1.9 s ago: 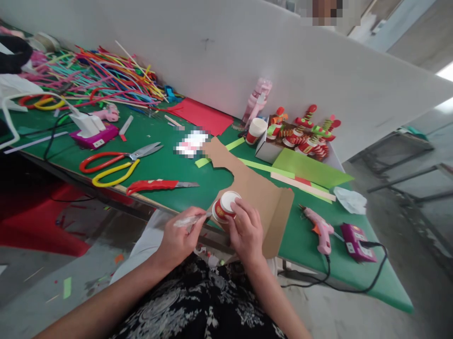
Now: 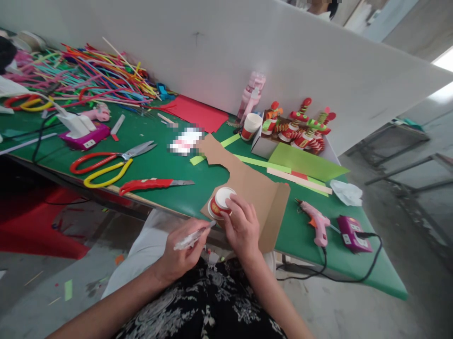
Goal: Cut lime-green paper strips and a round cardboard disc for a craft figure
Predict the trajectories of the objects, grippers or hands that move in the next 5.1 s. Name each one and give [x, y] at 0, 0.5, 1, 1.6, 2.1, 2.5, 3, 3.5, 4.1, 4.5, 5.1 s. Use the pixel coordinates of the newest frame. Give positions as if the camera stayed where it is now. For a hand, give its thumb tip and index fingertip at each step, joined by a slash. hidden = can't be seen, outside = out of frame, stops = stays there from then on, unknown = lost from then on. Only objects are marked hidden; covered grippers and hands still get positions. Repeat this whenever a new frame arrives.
white pen: [193, 237] [188, 230] [191, 196] [217, 208] [223, 219] [275, 169] [227, 162] [220, 170] [217, 170] [223, 172] [227, 174]
left hand: [206, 230]/[212, 228] [200, 223]/[206, 222] [206, 192]/[214, 187] [224, 200]/[237, 185] [228, 205]/[243, 188] [232, 210]/[235, 202] [228, 214]/[232, 203] [227, 226]/[234, 211] [226, 220]/[231, 206] [226, 216]/[231, 204] [222, 216]/[232, 202]
right hand: [227, 211]/[223, 199] [226, 210]/[223, 200] [228, 211]/[223, 200] [234, 211]/[237, 197] [229, 197]/[223, 194] [256, 170]/[261, 173] [218, 164]/[224, 173] [211, 174]/[216, 181] [208, 174]/[215, 182] [215, 176]/[220, 181] [217, 179]/[221, 183]

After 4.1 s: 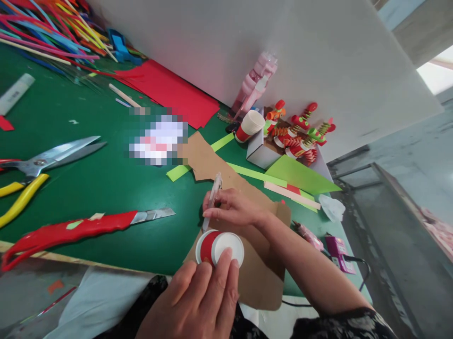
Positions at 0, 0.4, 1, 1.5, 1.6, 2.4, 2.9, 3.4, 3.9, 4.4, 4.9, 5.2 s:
red and white paper cup: [219, 250] [220, 250] [224, 258] [238, 272] [241, 275] [246, 283] [236, 275] [236, 275] [235, 275] stops
white pen: [212, 202] [219, 201] [223, 200] [225, 199] [226, 198] [234, 203] [243, 216] [249, 229] [252, 245] [249, 256] [249, 264] [249, 269]
left hand: [227, 288]/[236, 265] [228, 284]/[236, 264] [222, 286]/[238, 263] [227, 297]/[254, 271] [230, 299]/[258, 273] [234, 298]/[266, 279] [223, 293]/[252, 276] [219, 292]/[255, 275] [222, 292]/[249, 275] [222, 291]/[246, 275] [224, 293]/[243, 275] [220, 295]/[242, 276]
right hand: [200, 214]/[208, 216] [208, 211]/[214, 213] [209, 210]/[215, 213] [210, 211]/[219, 219] [211, 211]/[219, 220] [219, 211]/[226, 220] [231, 216]/[234, 231] [238, 227]/[238, 242] [240, 244]/[237, 255] [237, 255]/[232, 258] [236, 262]/[231, 266] [238, 267]/[232, 270]

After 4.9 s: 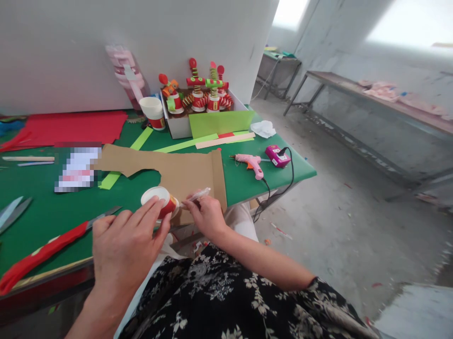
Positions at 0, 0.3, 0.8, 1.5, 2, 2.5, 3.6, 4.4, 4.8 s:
white pen: [195, 197] [195, 199] [195, 203] [197, 213] [187, 222] [185, 220] [196, 210] [222, 196] [236, 182]
left hand: [163, 215]/[166, 198] [156, 216]/[166, 199] [153, 217]/[165, 200] [152, 220]/[168, 193] [153, 219]/[166, 195] [154, 219]/[167, 193] [154, 220]/[166, 197] [161, 214]/[167, 199] [167, 204]/[170, 201]
right hand: [183, 201]/[182, 205] [183, 202]/[182, 207] [182, 206]/[181, 211] [180, 212]/[183, 215] [169, 224]/[175, 225] [168, 223]/[174, 223] [181, 212]/[186, 216] [209, 192]/[210, 193] [231, 180]/[229, 173]

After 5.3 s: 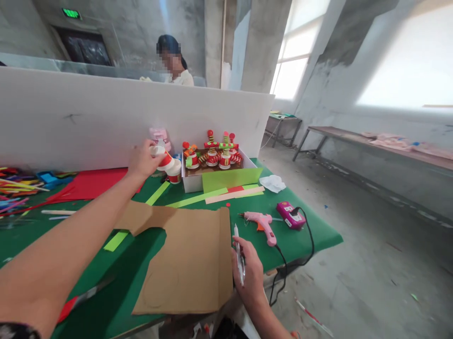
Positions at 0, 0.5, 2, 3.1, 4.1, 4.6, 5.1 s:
red and white paper cup: [162, 157] [161, 145] [171, 167] stops
white pen: [239, 254] [239, 256] [238, 253] [236, 200] stops
brown cardboard sheet: [183, 240] [183, 240] [183, 240] [183, 240] [187, 248] [191, 246] [193, 249]
left hand: [165, 151]/[156, 145] [167, 146]/[164, 143] [164, 169]/[170, 166] outside unknown
right hand: [235, 249]/[232, 239] [236, 250]/[232, 240] [233, 255]/[230, 242] [187, 300]/[193, 324] [224, 313]/[224, 323] [177, 319]/[178, 318] outside

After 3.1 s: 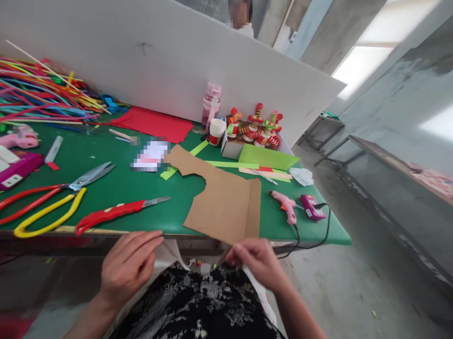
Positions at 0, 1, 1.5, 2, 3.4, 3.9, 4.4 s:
brown cardboard sheet: [220, 190] [224, 200] [225, 200] [232, 202] [228, 207] [226, 206] [221, 207]
scissors with red and yellow handles: [62, 191] [57, 224] [53, 251] [151, 298] [173, 301] [173, 298] [170, 301]
right hand: [237, 233]/[232, 250] [255, 253]/[246, 260] [216, 244]/[213, 244] [231, 270]/[225, 266] [229, 293]/[221, 296] stops

